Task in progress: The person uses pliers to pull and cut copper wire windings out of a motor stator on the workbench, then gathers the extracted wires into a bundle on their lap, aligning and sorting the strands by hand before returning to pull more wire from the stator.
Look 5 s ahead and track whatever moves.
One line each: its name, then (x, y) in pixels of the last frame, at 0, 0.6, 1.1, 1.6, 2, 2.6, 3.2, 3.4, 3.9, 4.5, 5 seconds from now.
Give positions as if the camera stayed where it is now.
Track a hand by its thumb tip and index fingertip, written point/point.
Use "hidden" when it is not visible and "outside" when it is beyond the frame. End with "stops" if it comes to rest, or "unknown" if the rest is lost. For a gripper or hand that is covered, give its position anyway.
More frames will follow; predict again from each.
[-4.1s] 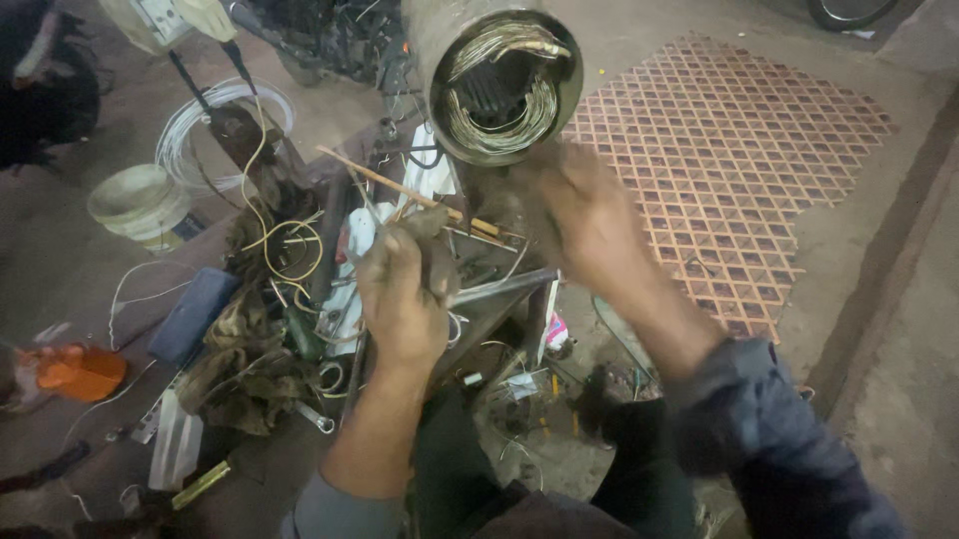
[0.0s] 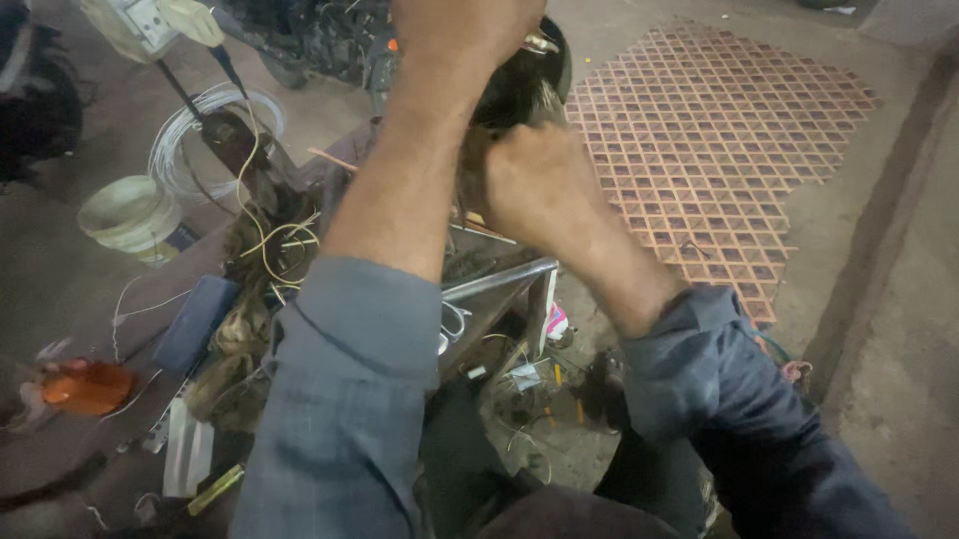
bundle of copper winding wires: (545, 114) (546, 127) (578, 286) (669, 282) (830, 252) (821, 237) (541, 308) (519, 311) (460, 324) (470, 323) (468, 321)
right hand: (499, 184)/(507, 172) (498, 188)/(499, 169) (583, 340)/(600, 305) (727, 355)/(759, 336) (877, 319)/(900, 317) (801, 299)/(809, 289) (564, 388)/(566, 363) (547, 407)/(548, 386) (511, 209)/(515, 132) (497, 172)/(510, 144) (490, 155)/(482, 139)

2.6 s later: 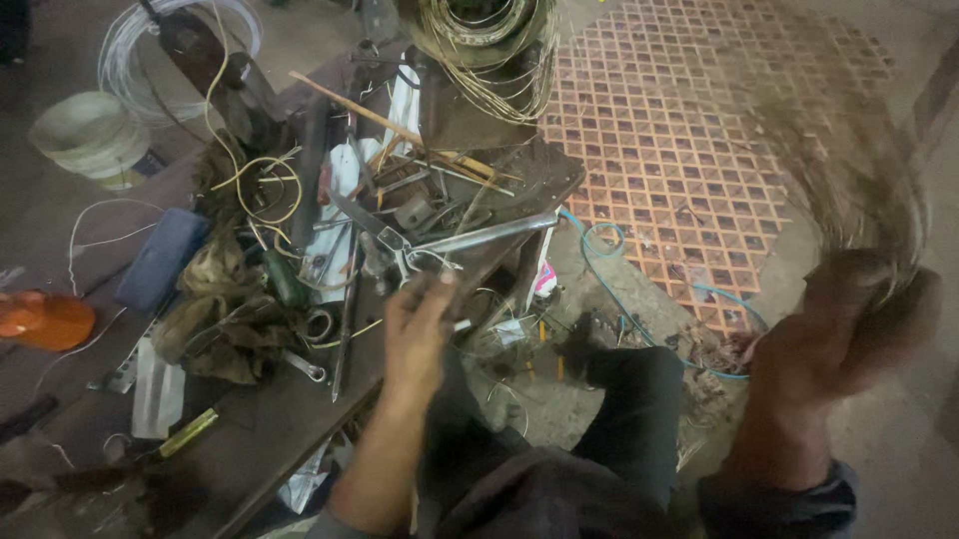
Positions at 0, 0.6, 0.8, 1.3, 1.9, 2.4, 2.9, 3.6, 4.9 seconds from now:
bundle of copper winding wires: (862, 210) (539, 267) (515, 269) (451, 278) (462, 278) (460, 276) (471, 281) (490, 293) (485, 307)
left hand: (448, 276)/(447, 273) (557, 305)/(574, 308) (508, 308)/(522, 309) (465, 315)/(477, 324) (474, 320)/(472, 345) (474, 324)/(480, 332) (481, 323)/(500, 314) (515, 338)/(530, 333) (544, 368)/(545, 383)
right hand: (827, 277)/(836, 266) (556, 352)/(561, 327) (538, 370)/(541, 350) (519, 154)/(532, 59) (507, 108)/(524, 74) (499, 87)/(491, 67) (493, 146)/(522, 145) (530, 394)/(529, 365) (521, 432)/(518, 399)

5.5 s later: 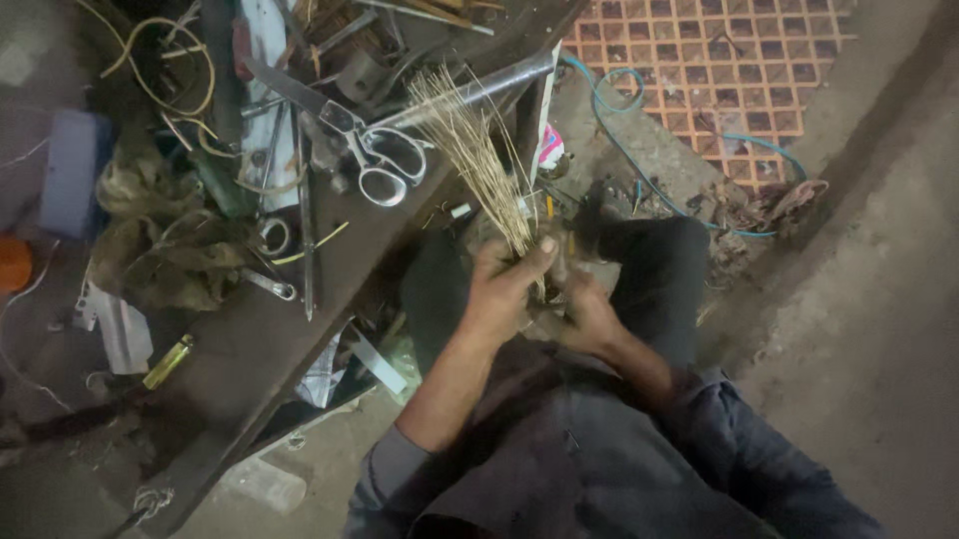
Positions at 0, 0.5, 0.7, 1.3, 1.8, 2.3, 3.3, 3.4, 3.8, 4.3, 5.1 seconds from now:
bundle of copper winding wires: (491, 180) (488, 203) (492, 213) (551, 228) (549, 271) (526, 337) (561, 349) (557, 339) (578, 394) (561, 382) (589, 378)
left hand: (550, 243)/(564, 241) (513, 236)/(554, 230) (502, 244)/(541, 236) (580, 287)/(603, 281) (630, 373)/(628, 338) (645, 448)/(631, 423) (560, 487)/(561, 452) (545, 484)/(545, 446) (441, 537)/(444, 463) (568, 461)/(555, 434) (560, 466)/(548, 453)
right hand: (539, 312)/(540, 269) (548, 297)/(549, 247) (555, 310)/(543, 268) (579, 352)/(569, 344) (594, 377)/(594, 348) (591, 394)/(601, 375) (591, 456)/(573, 444) (592, 443)/(574, 435) (592, 447)/(572, 431) (593, 463)/(578, 450) (611, 455)/(589, 443)

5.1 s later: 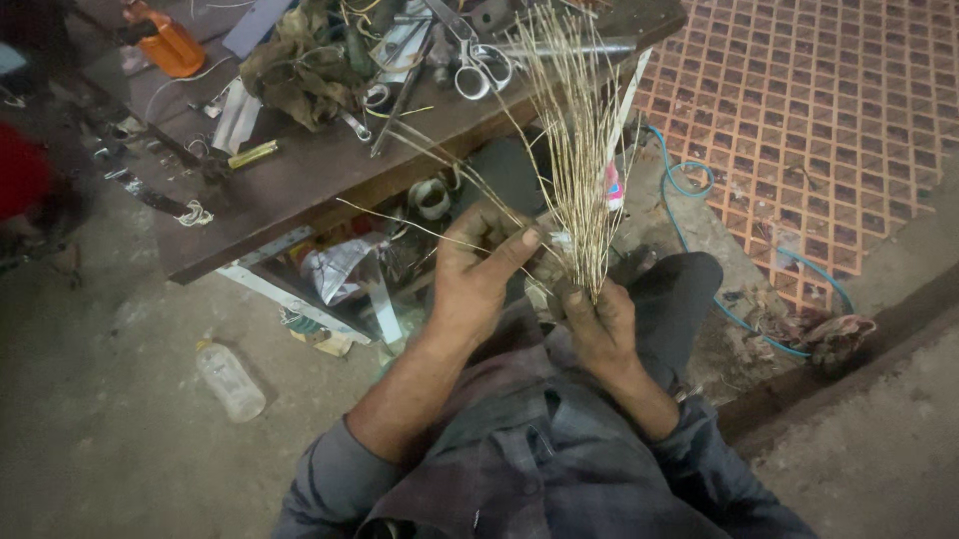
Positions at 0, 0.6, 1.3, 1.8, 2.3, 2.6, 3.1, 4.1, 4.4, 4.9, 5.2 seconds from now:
bundle of copper winding wires: (580, 183) (583, 174) (568, 183) (569, 179) (572, 181) (568, 182) (556, 189) (567, 188) (568, 189) (554, 195) (558, 195)
right hand: (573, 287)/(558, 287) (571, 288)/(559, 293) (566, 294)/(551, 283) (569, 292)/(557, 299) (570, 293)/(559, 303) (567, 294)/(554, 299) (567, 296)/(558, 311) (574, 293)/(558, 288) (575, 295)/(560, 303) (560, 298)/(551, 299) (566, 298)/(553, 294)

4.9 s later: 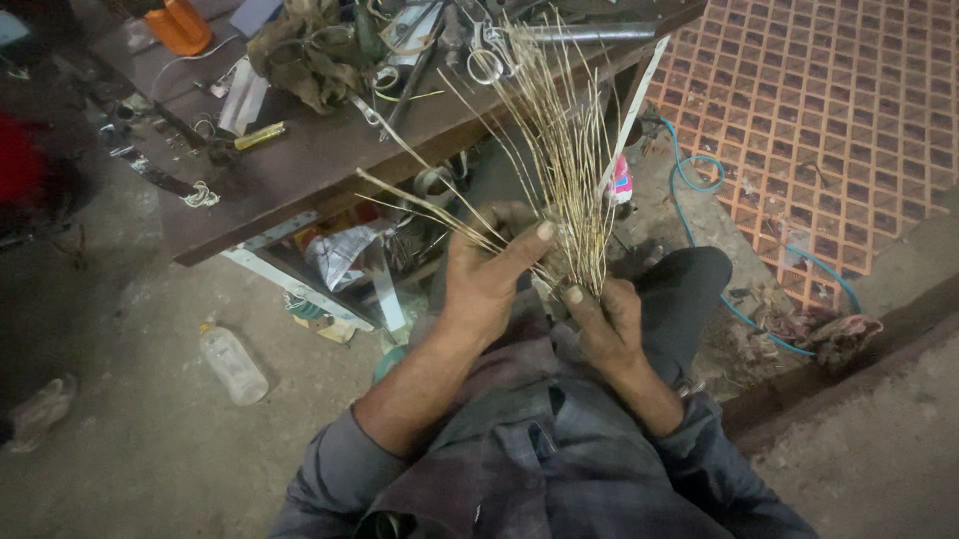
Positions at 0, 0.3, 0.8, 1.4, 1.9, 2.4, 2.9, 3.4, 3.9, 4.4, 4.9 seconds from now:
left hand: (543, 231)/(538, 218) (538, 235)/(526, 217) (549, 236)/(550, 208) (554, 236)/(556, 220) (548, 235)/(545, 228) (556, 249)/(535, 243) (549, 241)/(543, 217) (542, 235)/(535, 224) (547, 234)/(546, 220) (537, 242)/(544, 242) (541, 236)/(536, 228)

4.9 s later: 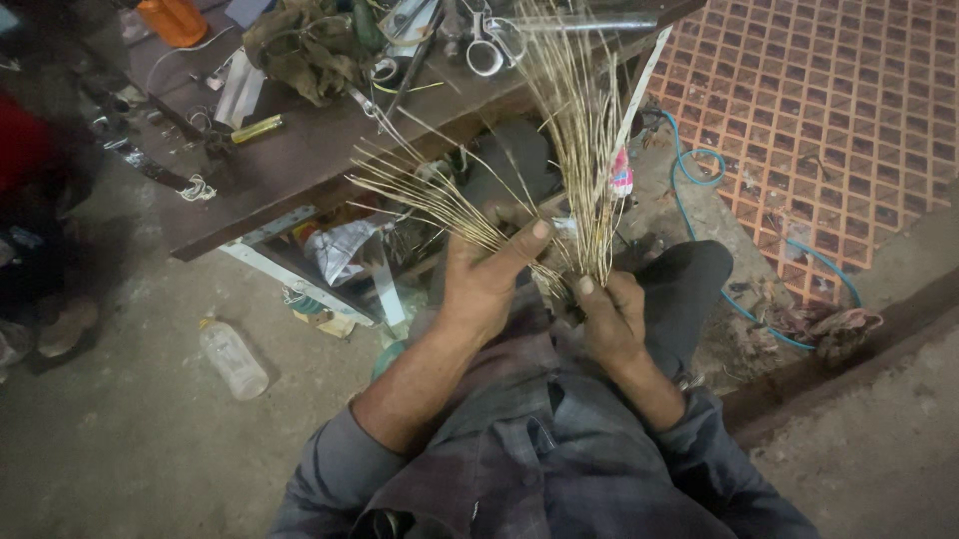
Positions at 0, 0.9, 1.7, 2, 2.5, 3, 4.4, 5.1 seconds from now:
bundle of copper winding wires: (572, 183) (571, 181) (562, 186) (562, 186) (569, 184) (549, 187) stops
left hand: (541, 230)/(535, 221) (541, 231)/(531, 213) (552, 235)/(539, 227) (548, 235)/(529, 218) (551, 239)/(530, 223) (545, 226)/(547, 220) (556, 245)/(544, 223) (541, 237)/(533, 217)

